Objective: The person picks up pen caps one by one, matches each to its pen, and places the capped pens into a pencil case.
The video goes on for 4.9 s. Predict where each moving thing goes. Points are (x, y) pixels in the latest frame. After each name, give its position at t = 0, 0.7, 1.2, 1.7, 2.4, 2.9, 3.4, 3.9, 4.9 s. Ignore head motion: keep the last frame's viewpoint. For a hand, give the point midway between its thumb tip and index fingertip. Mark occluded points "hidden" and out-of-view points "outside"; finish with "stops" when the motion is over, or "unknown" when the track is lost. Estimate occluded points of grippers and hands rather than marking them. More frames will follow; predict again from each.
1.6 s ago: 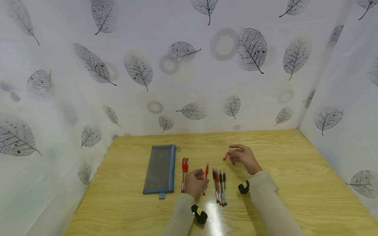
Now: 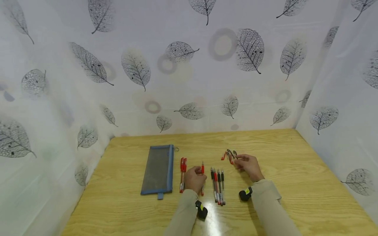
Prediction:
red pen cap: (231, 159) (231, 159) (231, 159) (231, 159) (233, 158) (234, 157) (233, 154) (228, 155) (219, 158)
right hand: (235, 158) (234, 160) (233, 162) (233, 162) (235, 160) (236, 158) (235, 155) (232, 154) (220, 152)

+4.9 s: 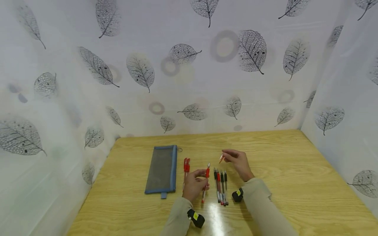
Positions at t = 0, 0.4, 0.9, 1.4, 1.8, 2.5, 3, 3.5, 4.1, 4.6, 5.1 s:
red pen cap: (221, 159) (215, 160) (210, 162) (208, 164) (206, 165) (205, 167) (206, 168) (208, 169) (204, 167) (206, 168) (207, 170)
right hand: (223, 152) (216, 153) (210, 154) (207, 157) (206, 159) (205, 162) (206, 163) (206, 164) (204, 161) (205, 163) (207, 165)

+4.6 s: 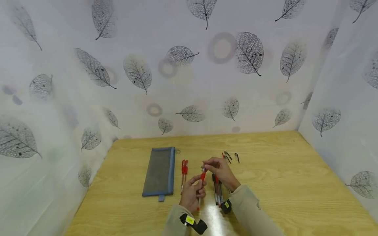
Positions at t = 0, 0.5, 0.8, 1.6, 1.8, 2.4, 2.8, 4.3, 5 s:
red pen: (201, 187) (203, 189) (204, 189) (203, 188) (203, 186) (200, 185) (197, 181) (187, 178) (189, 178)
red pen cap: (204, 170) (205, 172) (205, 172) (204, 168) (204, 167) (202, 165) (199, 163) (189, 165) (191, 165)
left hand: (204, 177) (204, 178) (205, 178) (204, 176) (204, 175) (201, 175) (197, 176) (191, 173) (197, 175)
right hand: (203, 165) (205, 167) (205, 168) (204, 166) (203, 165) (200, 163) (197, 161) (190, 164) (196, 159)

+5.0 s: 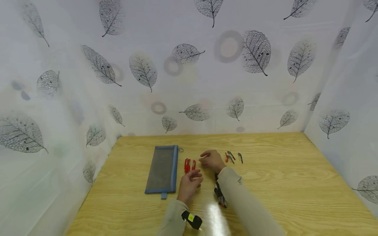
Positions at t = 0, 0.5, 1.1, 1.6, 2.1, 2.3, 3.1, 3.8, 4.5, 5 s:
left hand: (201, 175) (210, 179) (215, 180) (216, 180) (217, 181) (217, 181) (217, 182) (216, 181) stops
right hand: (199, 159) (208, 153) (221, 149) (233, 147) (241, 148) (243, 149) (245, 152) (242, 156) (241, 157) (240, 159)

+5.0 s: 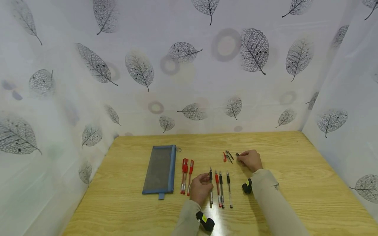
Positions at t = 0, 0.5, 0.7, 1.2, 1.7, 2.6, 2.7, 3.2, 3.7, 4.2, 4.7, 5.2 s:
black pen cap: (239, 157) (240, 155) (240, 155) (241, 155) (238, 157) (229, 162) (228, 162) (222, 166) (218, 168) (216, 168) (214, 168) (213, 170)
right hand: (238, 159) (239, 157) (240, 156) (241, 153) (238, 155) (228, 158) (228, 159) (223, 161) (219, 162) (216, 163) (214, 165) (213, 168)

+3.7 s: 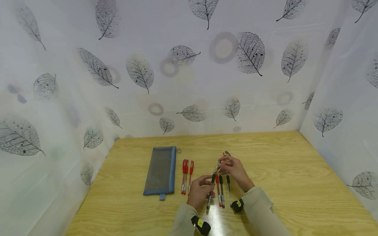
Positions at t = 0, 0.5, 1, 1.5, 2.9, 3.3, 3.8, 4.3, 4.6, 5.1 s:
black pen: (211, 191) (209, 190) (208, 187) (208, 188) (208, 186) (206, 184) (203, 180) (199, 178) (197, 178) (194, 178)
black pen cap: (217, 167) (215, 168) (214, 168) (212, 169) (212, 167) (209, 165) (205, 162) (200, 161) (198, 162) (197, 164)
left hand: (214, 181) (213, 180) (212, 179) (211, 180) (210, 177) (208, 178) (204, 179) (199, 178) (197, 178) (195, 176)
right hand: (219, 162) (215, 163) (213, 165) (212, 168) (211, 166) (209, 164) (204, 162) (200, 161) (198, 162) (196, 163)

